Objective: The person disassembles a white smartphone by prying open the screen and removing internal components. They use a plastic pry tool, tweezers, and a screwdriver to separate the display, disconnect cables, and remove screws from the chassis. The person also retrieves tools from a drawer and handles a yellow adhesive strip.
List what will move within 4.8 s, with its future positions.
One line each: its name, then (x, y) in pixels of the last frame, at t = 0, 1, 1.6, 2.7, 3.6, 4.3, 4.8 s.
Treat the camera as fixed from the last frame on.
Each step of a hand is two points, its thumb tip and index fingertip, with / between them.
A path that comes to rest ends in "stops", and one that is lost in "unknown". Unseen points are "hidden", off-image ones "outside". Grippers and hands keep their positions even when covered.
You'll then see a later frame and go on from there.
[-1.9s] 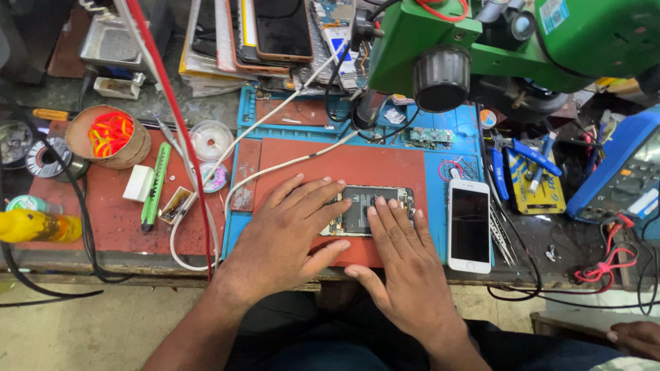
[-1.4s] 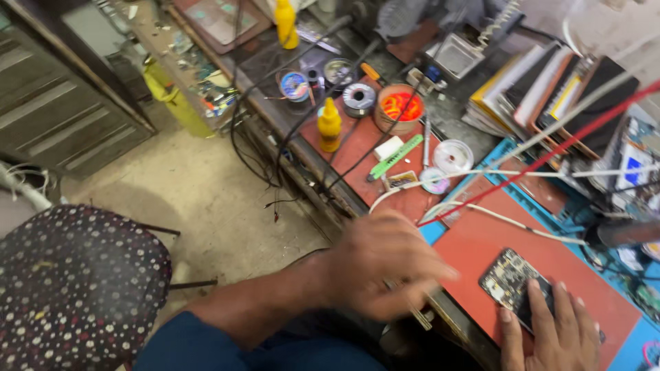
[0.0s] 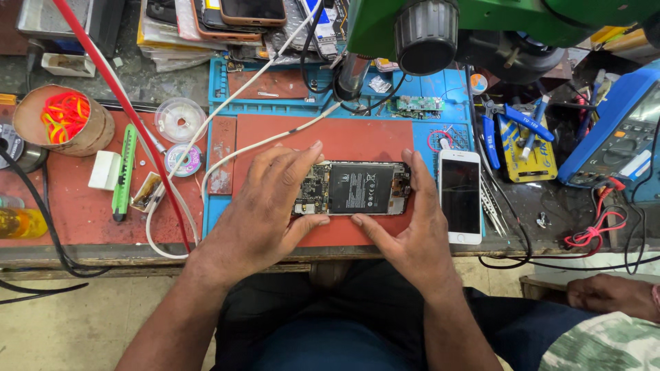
opened phone with exposed black battery: (351, 188) (349, 186) (347, 186) (315, 163) stops
left hand: (325, 224)/(314, 146) (324, 221)/(301, 137) (323, 221)/(298, 138) outside outside outside outside
right hand: (357, 219)/(418, 153) (356, 217)/(412, 154) (356, 218)/(409, 153) (338, 168)/(339, 139) unknown

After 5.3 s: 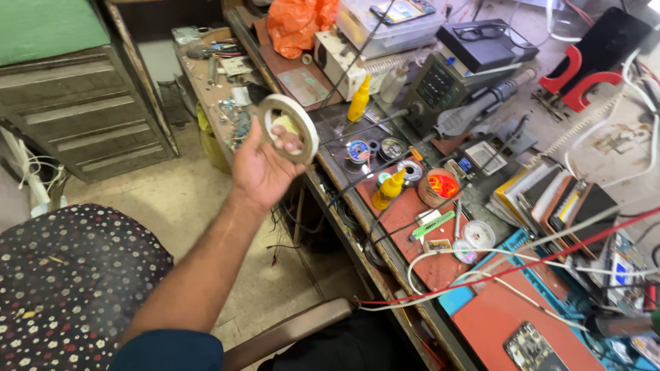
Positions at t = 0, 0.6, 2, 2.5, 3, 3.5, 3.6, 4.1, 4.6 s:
roll of white tape: (287, 129) (485, 360) (396, 220) (257, 91) hidden hidden hidden hidden hidden
left hand: (252, 116)/(274, 131) (459, 306)/(480, 335) (362, 253)/(364, 229) (247, 83)/(253, 81) unknown
right hand: (484, 352)/(503, 339) outside outside outside outside outside outside outside outside

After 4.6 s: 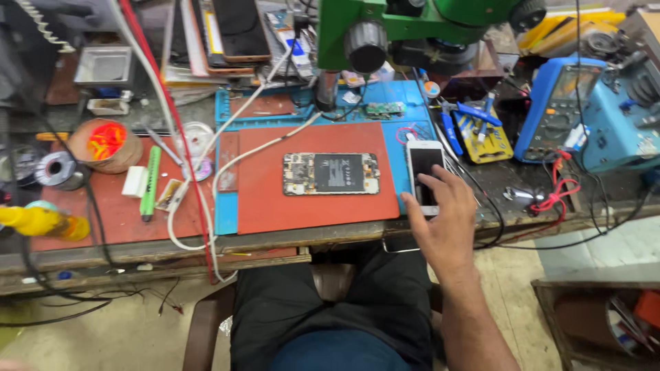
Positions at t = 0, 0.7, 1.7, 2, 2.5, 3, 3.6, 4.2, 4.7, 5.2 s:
opened phone with exposed black battery: (331, 173) (357, 179) (266, 23) (283, 25) stops
white smartphone: (427, 176) (436, 193) (390, 170) (393, 166) (378, 176) (378, 188) (371, 221) (379, 224) (400, 255) (357, 250)
left hand: (227, 268)/(211, 236) (350, 201)/(348, 161) (266, 8)/(249, 15) (262, 18)/(250, 18) (362, 201)/(380, 156) (369, 203)/(378, 166) (360, 218)/(359, 209) (362, 223)/(358, 214) (368, 255)/(367, 236) (340, 244)/(362, 240)
right hand: (401, 195)/(420, 174) (429, 208)/(442, 179) (385, 214)/(370, 189) (382, 207)/(376, 180) (389, 216)/(422, 167) (390, 211)/(406, 164) (379, 223)/(379, 208) (373, 232)/(376, 215) (385, 266)/(392, 252) (472, 220)/(474, 212)

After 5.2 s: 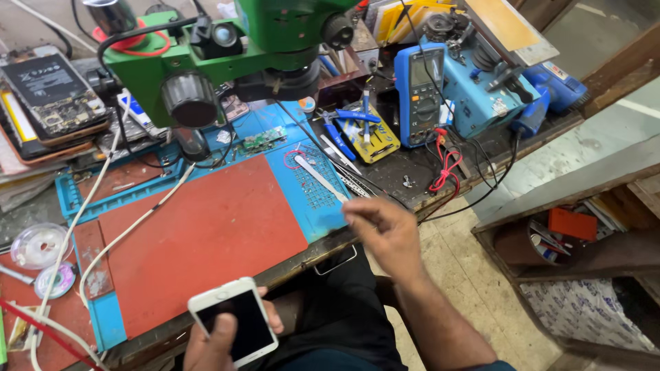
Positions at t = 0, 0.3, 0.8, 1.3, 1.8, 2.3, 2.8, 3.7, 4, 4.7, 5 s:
white smartphone: (235, 325) (189, 337) (200, 328) (219, 328) (239, 329) (256, 348) (268, 363) (275, 364) (278, 367) (281, 366) (277, 362)
orange-handled blade tool: hidden hidden hidden (430, 134) (469, 133) (370, 272) (330, 309) (333, 311) (332, 329) (338, 330) (347, 304)
left hand: (225, 318)/(259, 290) (193, 325)/(216, 331) (219, 322)/(234, 325) (237, 286)/(263, 284) (234, 304)/(237, 272) (245, 324)/(250, 284) (274, 346)/(271, 312) (281, 345)/(277, 313) (288, 347)/(277, 314) (296, 348)/(271, 324) (302, 344)/(266, 313)
right hand: (349, 220)/(347, 211) (358, 178)/(363, 174) (449, 136)/(450, 129) (428, 140)/(437, 135) (477, 129)/(490, 126) (337, 285)/(322, 264) (294, 317)/(300, 307) (295, 317)/(302, 309) (294, 323)/(299, 318) (297, 324)/(302, 321) (314, 319)/(316, 311)

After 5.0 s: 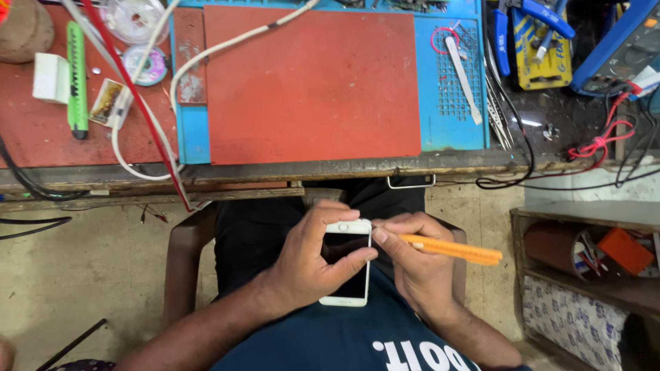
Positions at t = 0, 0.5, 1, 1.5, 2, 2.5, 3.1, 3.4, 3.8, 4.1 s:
white smartphone: (345, 263) (352, 262) (355, 265) (350, 268) (335, 270) (344, 273) (340, 271) (346, 275) (349, 275) (363, 273)
orange-handled blade tool: (440, 247) (442, 268) (438, 275) (597, 122) (523, 96) stops
left hand: (374, 259)/(355, 212) (374, 262)/(357, 219) (368, 266)/(349, 227) (361, 265)/(340, 223) (344, 253)/(318, 218) (361, 267)/(336, 230) (361, 259)/(335, 226) (355, 236)/(341, 226) (365, 236)/(342, 223) (390, 253)/(366, 213)
right hand: (384, 237)/(391, 232) (384, 245)/(390, 242) (380, 252)/(386, 245) (540, 115)/(521, 146) (362, 225)/(357, 214) (358, 242)/(354, 243) (357, 237)/(349, 232) (358, 244)/(356, 235) (362, 282)/(365, 270) (397, 245)/(382, 232)

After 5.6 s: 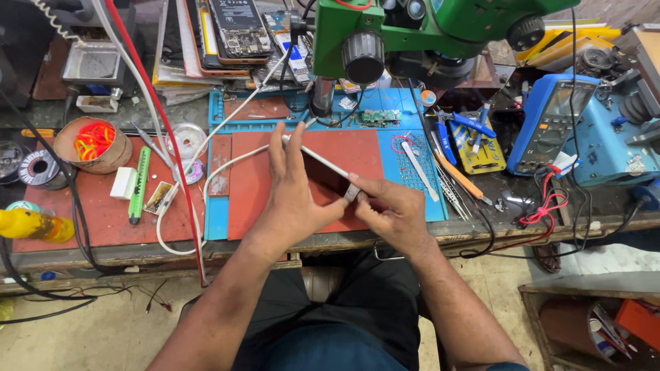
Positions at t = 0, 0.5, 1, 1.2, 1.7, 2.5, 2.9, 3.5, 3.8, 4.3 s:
white smartphone: (320, 170) (330, 170) (341, 169) (341, 169) (319, 151) (320, 166) (319, 160) (320, 176) (322, 181) (324, 184)
left hand: (349, 202)/(300, 121) (354, 202)/(299, 118) (354, 200)/(322, 122) (354, 200)/(327, 125) (349, 199)/(279, 87) (307, 169)/(285, 109) (320, 177)/(295, 109) (281, 160)/(305, 142) (283, 163)/(308, 145) (285, 165)/(308, 146)
right hand: (360, 197)/(355, 173) (364, 201)/(357, 180) (357, 198)/(351, 183) (349, 182)/(346, 169) (344, 179)/(329, 149) (372, 170)/(333, 169) (334, 213)/(343, 159) (354, 189)/(351, 175) (353, 184)/(351, 172) (356, 179)/(356, 167)

